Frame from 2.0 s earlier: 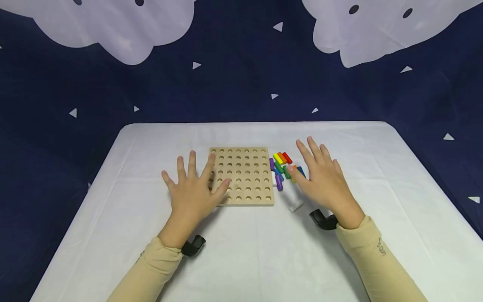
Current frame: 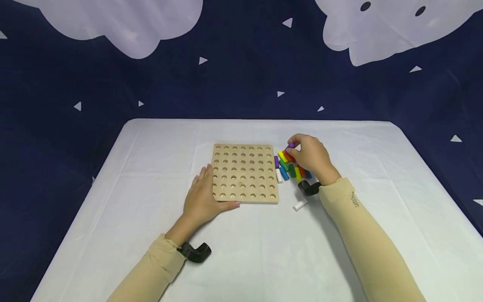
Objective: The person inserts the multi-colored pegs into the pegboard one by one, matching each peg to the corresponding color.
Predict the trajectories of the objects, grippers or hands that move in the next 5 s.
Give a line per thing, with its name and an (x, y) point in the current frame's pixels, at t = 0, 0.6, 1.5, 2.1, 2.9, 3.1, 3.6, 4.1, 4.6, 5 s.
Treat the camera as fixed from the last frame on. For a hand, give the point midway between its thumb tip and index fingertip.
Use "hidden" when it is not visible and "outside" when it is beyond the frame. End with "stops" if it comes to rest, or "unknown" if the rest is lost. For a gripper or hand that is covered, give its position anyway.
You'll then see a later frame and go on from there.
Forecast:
purple peg: (290, 147) (262, 143) stops
purple peg: (277, 162) (277, 162) (277, 162) (276, 159) (278, 157) (284, 152) (279, 142) (269, 144) stops
right hand: (288, 148) (260, 144) (274, 149) (277, 161) (280, 158) (285, 153) (280, 141) (269, 145) (276, 138) (308, 139)

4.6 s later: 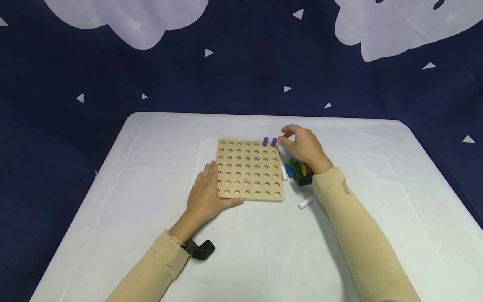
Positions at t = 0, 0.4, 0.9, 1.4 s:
right hand: (282, 135) (314, 137) (318, 147) unknown

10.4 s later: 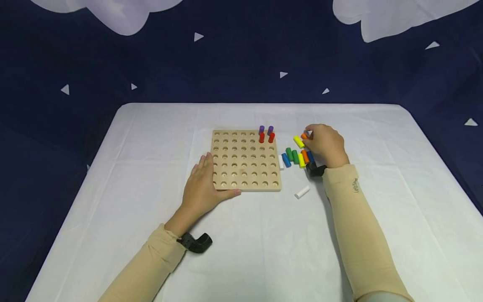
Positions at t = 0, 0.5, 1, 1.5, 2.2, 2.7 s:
orange peg: (305, 136) (308, 131) (295, 128) (268, 138) (263, 142) hidden
right hand: (306, 135) (308, 134) (293, 131) (265, 141) (261, 145) unknown

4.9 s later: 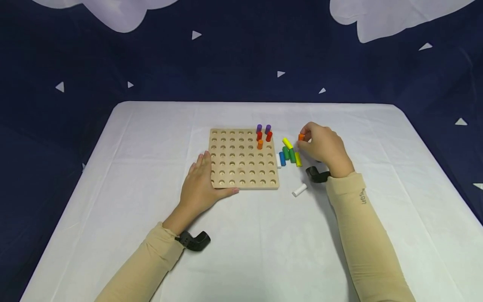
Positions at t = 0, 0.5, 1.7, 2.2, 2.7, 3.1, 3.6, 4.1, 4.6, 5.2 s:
orange peg: (301, 138) (276, 140) (270, 144) stops
yellow peg: (288, 143) (288, 143) (288, 143) (290, 141) (295, 136) (276, 143) (262, 151) stops
right hand: (301, 141) (277, 140) (291, 129) (290, 140) (294, 137) (278, 143) (261, 153) (260, 154) (293, 145) (300, 157)

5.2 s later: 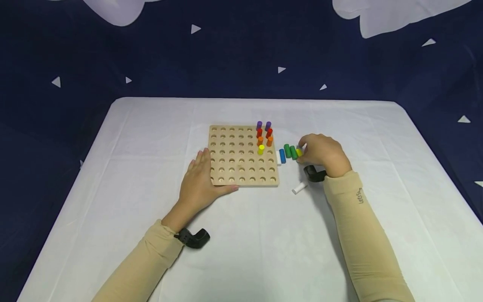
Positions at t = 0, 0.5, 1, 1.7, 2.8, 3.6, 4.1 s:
yellow peg: (300, 153) (303, 146) (289, 143) (271, 149) stops
green peg: (294, 153) (294, 153) (294, 153) hidden (292, 148) (297, 142) (284, 147)
right hand: (300, 154) (306, 148) (291, 147) (271, 153) (294, 149) (298, 144) (287, 149)

